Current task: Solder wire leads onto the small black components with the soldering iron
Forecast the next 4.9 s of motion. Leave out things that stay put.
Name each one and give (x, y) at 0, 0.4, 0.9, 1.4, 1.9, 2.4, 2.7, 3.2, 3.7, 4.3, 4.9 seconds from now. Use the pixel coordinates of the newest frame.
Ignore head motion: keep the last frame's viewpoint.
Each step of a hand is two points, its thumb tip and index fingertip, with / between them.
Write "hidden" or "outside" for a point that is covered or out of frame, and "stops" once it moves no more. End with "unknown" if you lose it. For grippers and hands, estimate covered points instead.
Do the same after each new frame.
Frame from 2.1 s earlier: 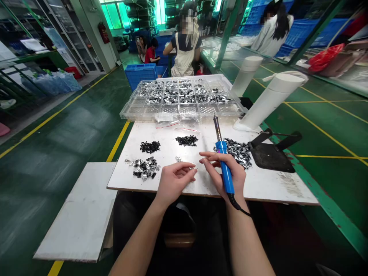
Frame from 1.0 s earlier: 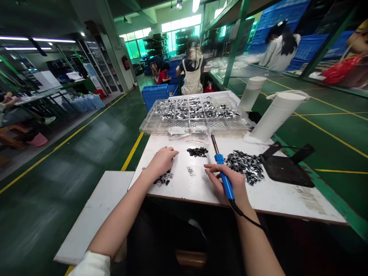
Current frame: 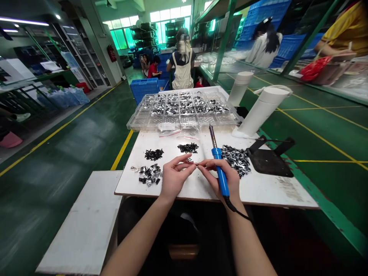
left hand: (197, 166)/(192, 154) (189, 164)/(191, 160) (194, 168)/(195, 165) (195, 169)/(195, 161) (195, 170)/(196, 162) (194, 168)/(192, 160) (195, 168)/(191, 160) (196, 168)/(193, 169) (197, 169)/(195, 168) (197, 170)/(194, 169) (197, 173)/(199, 165)
right hand: (200, 168)/(205, 166) (199, 170)/(204, 168) (199, 170)/(201, 168) (198, 170)/(202, 168) (198, 169)/(201, 168) (199, 171)/(203, 166) (199, 171)/(200, 168) (199, 170)/(201, 166) (199, 169)/(201, 165) (199, 170)/(199, 166) (198, 171)/(198, 161)

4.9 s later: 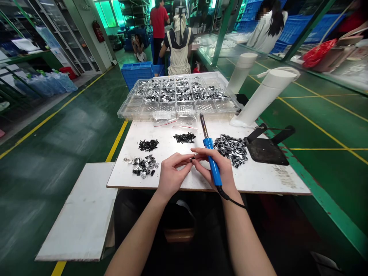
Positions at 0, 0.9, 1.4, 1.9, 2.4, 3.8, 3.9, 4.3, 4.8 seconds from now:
blue soldering iron: (210, 150) (210, 151) (236, 153) (255, 163) (251, 169) (245, 168) stops
left hand: (194, 163)/(196, 156) (196, 164)/(195, 155) (192, 160)/(189, 152) stops
right hand: (195, 161)/(195, 151) (196, 160)/(196, 153) (235, 153)/(234, 138) (286, 165)/(254, 158) (264, 158)/(244, 164) (254, 158)/(239, 162) (257, 157)/(240, 162) (255, 157)/(239, 163) (253, 158)/(237, 162)

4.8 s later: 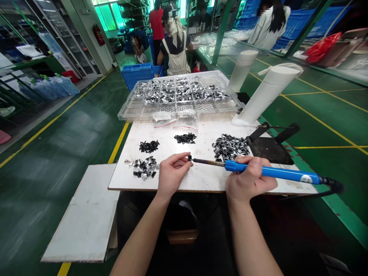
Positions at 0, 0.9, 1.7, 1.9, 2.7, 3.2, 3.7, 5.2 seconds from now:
blue soldering iron: (246, 169) (250, 177) (247, 176) (249, 176) (247, 176) (270, 153) (282, 157) (237, 156)
small black and silver component: (190, 158) (190, 158) (190, 159) (190, 159) (190, 159) (192, 159) (225, 156) hidden
left hand: (193, 163)/(192, 154) (193, 164)/(193, 154) (193, 164)/(193, 155) (193, 163)/(193, 155) (193, 163)/(193, 155) (193, 164)/(194, 156) (219, 161)/(229, 154) (158, 157)/(160, 155)
right hand: (255, 158)/(239, 162) (252, 166)/(238, 168) (247, 165)/(237, 167) (249, 165)/(237, 168) (246, 165)/(236, 168) (267, 151)/(279, 143) (268, 154)/(271, 150) (228, 152)/(223, 152)

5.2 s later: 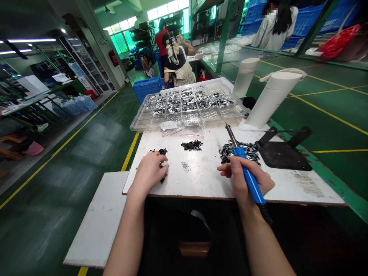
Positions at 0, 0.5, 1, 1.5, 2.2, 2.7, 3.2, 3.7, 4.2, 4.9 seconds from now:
blue soldering iron: (242, 163) (243, 162) (239, 162) (238, 163) (238, 160) (226, 160) (229, 159) (227, 159) (227, 158) (229, 157)
small black and silver component: hidden hidden hidden hidden hidden hidden (191, 182) (190, 181) (197, 166) (203, 163)
left hand: (167, 164)/(169, 162) (168, 173)/(170, 177) (193, 181)/(194, 180) (189, 168)/(191, 175) (192, 167)/(194, 171) (206, 167)/(203, 170) (200, 163)/(198, 164) (193, 184)/(191, 182) (200, 168)/(198, 163) (205, 165)/(203, 159)
right hand: (232, 158)/(228, 158) (233, 157)/(229, 158) (223, 159)/(225, 155) (228, 161)/(226, 153) (219, 165)/(224, 156) (208, 171)/(211, 164) (209, 170)/(213, 164) (209, 167)/(210, 163) (208, 168)/(211, 163) (210, 165)/(215, 160)

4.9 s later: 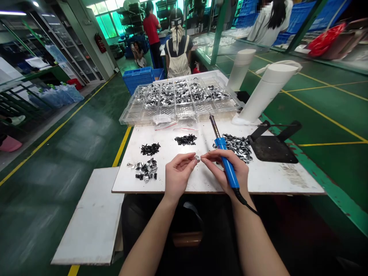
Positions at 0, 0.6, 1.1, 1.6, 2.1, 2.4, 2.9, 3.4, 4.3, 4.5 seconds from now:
left hand: (199, 161)/(197, 154) (201, 162)/(201, 154) (203, 164)/(201, 156) (201, 163)/(200, 157) (200, 164)/(199, 159) (200, 165)/(201, 160) (201, 165)/(201, 161) (200, 164)/(198, 159) stops

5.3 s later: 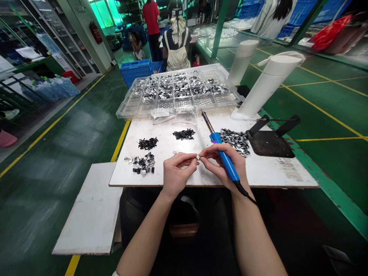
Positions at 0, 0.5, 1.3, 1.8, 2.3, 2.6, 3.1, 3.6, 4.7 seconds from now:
blue soldering iron: (219, 146) (217, 146) (220, 146) (232, 144) (222, 145) (223, 145) (222, 146) (218, 148) (223, 145)
small black and silver component: (198, 158) (197, 159) (198, 157) (200, 158) hidden hidden hidden (190, 150) (193, 153)
left hand: (198, 160)/(200, 156) (198, 160)/(199, 156) (202, 161)/(199, 156) (202, 162)/(206, 158) (150, 146)/(152, 146) (158, 147)/(162, 148) (163, 146)/(165, 148) (192, 153)/(190, 151) (197, 156)/(195, 148)
right hand: (201, 159)/(208, 152) (201, 159)/(206, 154) (201, 158)/(208, 152) (216, 149)/(218, 148) (204, 152)/(207, 147) (205, 151)/(207, 148) (205, 152)/(206, 150) (200, 159)/(203, 151) (204, 154)/(209, 150)

